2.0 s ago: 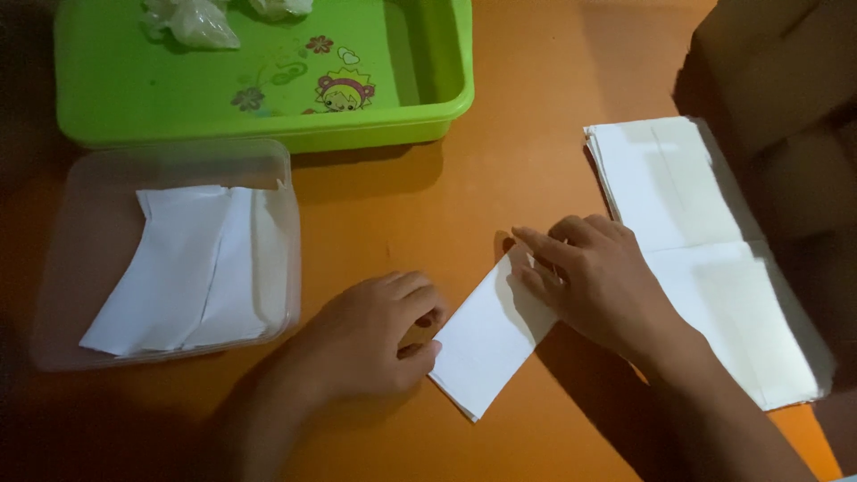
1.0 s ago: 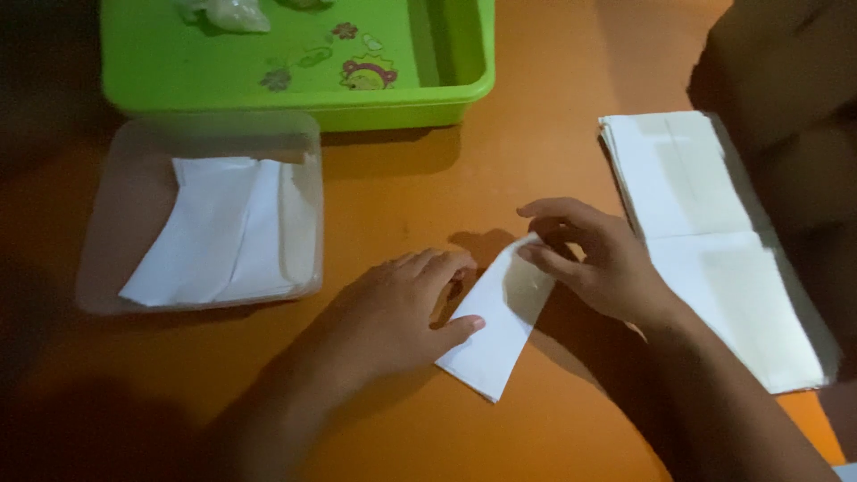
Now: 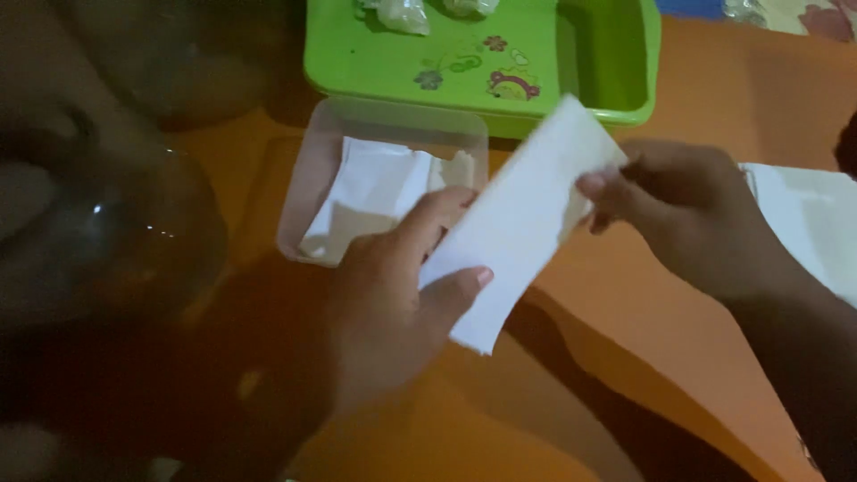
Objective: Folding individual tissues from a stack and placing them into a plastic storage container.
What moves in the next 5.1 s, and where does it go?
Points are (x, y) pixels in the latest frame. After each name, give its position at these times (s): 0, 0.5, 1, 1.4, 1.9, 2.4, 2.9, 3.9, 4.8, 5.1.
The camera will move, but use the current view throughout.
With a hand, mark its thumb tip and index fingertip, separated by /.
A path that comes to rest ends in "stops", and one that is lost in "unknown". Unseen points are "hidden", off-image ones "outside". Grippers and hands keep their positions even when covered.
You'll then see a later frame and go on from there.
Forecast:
white paper tissue: (522, 221) (442, 157) (435, 194) (437, 206) (435, 213) (439, 227) (440, 229) (440, 228) (448, 210) (448, 210)
left hand: (478, 274)/(476, 203) (412, 215)/(395, 158) (412, 233)/(399, 202) (421, 235)/(404, 240) (410, 229)/(405, 240) (422, 239)/(402, 256) (423, 240)/(398, 258) (429, 237)/(394, 250) (476, 231)/(471, 227) (576, 261)/(563, 265)
right hand: (586, 180)/(591, 216) (480, 85)/(485, 80) (449, 136)/(443, 123) (468, 161)/(464, 152) (431, 169)/(420, 125) (437, 203)/(441, 186) (424, 209)/(423, 177) (420, 195)/(398, 157) (540, 223)/(538, 204) (638, 257)/(629, 246)

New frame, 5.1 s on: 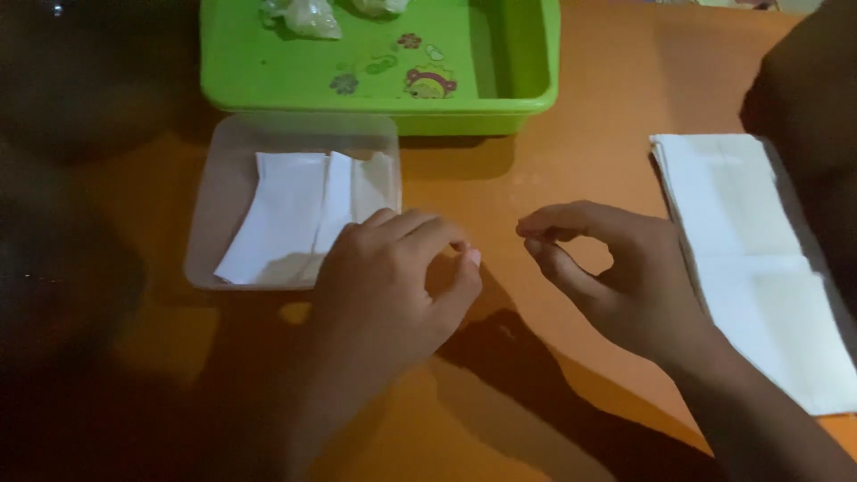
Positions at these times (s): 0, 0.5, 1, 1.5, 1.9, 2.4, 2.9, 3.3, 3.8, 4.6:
left hand: (468, 256)/(460, 261) (556, 250)/(547, 262) (547, 262)/(529, 284) (538, 252)/(522, 276) (535, 251)/(522, 275) (540, 251)/(522, 278) (536, 248)/(521, 275) (545, 248)/(529, 276) (585, 265)/(574, 292) (711, 271)/(725, 266)
right hand: (534, 242)/(526, 232) (577, 246)/(567, 235) (553, 263)/(540, 255) (563, 255)/(549, 250) (562, 255)/(550, 250) (563, 253)/(550, 246) (560, 254)/(547, 247) (557, 259)/(546, 250) (601, 314)/(581, 268) (841, 230)/(829, 205)

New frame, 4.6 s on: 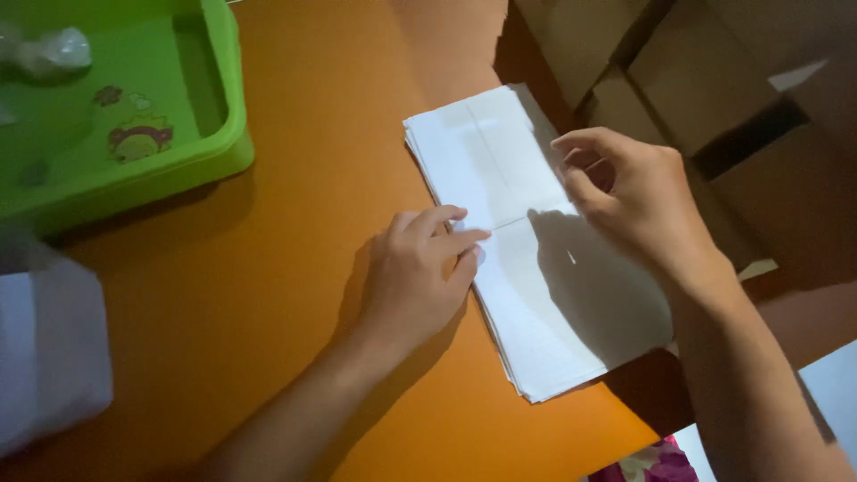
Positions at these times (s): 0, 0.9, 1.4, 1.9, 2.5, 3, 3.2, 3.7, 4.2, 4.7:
left hand: (471, 251)/(487, 241) (477, 257)/(485, 224) (487, 267)/(500, 225) (471, 267)/(487, 217) (472, 252)/(480, 229) (468, 252)/(449, 213) (470, 255)/(461, 222) (481, 267)/(480, 245) stops
right hand: (569, 171)/(557, 148) (550, 208)/(552, 164) (555, 178)/(562, 152) (568, 180)/(585, 128) (564, 174)/(573, 146) (572, 167)/(580, 141) (575, 169)/(578, 145) (578, 173)/(570, 156) (559, 176)/(556, 156) (556, 176)/(561, 149)

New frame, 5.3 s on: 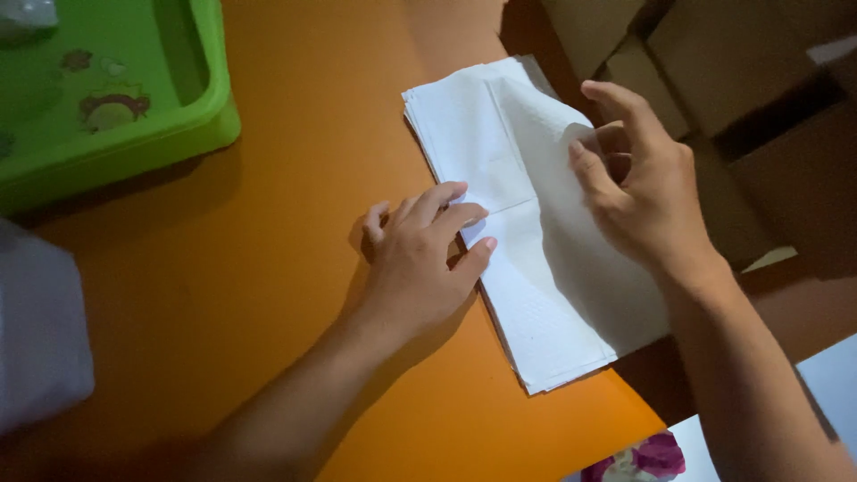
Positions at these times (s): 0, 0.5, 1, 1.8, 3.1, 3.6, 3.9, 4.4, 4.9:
white paper tissue: (538, 201) (553, 216) (456, 205) (288, 304) (301, 294) (315, 275) (315, 338) (306, 361) (319, 362)
left hand: (487, 244)/(484, 223) (478, 229)/(452, 184) (321, 219)/(331, 142) (223, 302)/(225, 259) (212, 308)/(223, 292) (197, 307)/(204, 303) (194, 308)/(197, 319) (171, 292)/(189, 275) (228, 309)/(203, 260)
right hand: (577, 146)/(583, 88) (589, 102)/(622, 8) (554, 25)/(581, 22) (345, 247)/(348, 209) (373, 261)/(369, 212) (422, 248)/(418, 245) (409, 264)/(381, 270) (399, 273)/(366, 250) (371, 268)/(370, 225)

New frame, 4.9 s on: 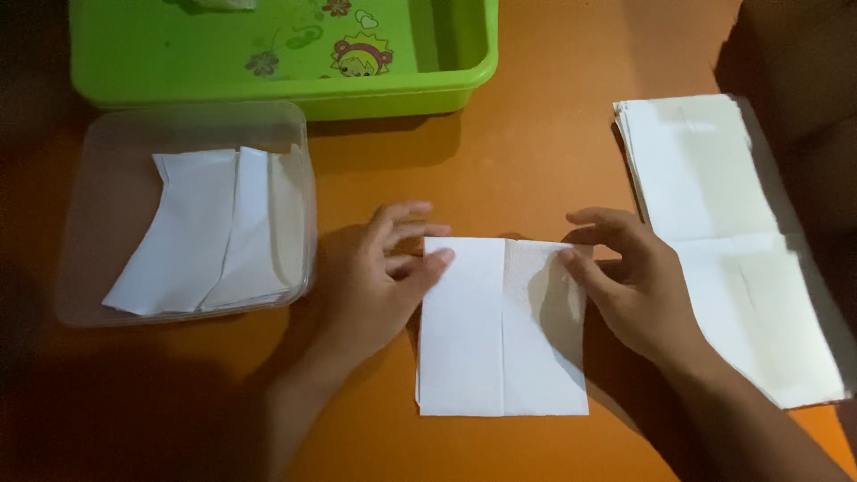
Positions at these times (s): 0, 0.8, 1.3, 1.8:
white paper tissue: (503, 327) (549, 334) (540, 341) (543, 341)
left hand: (446, 256)/(428, 207) (467, 300)/(479, 274) (457, 290)/(453, 278) (456, 311)/(434, 306)
right hand: (565, 256)/(573, 217) (568, 256)/(563, 218) (501, 298)/(486, 275) (496, 317)/(485, 303)

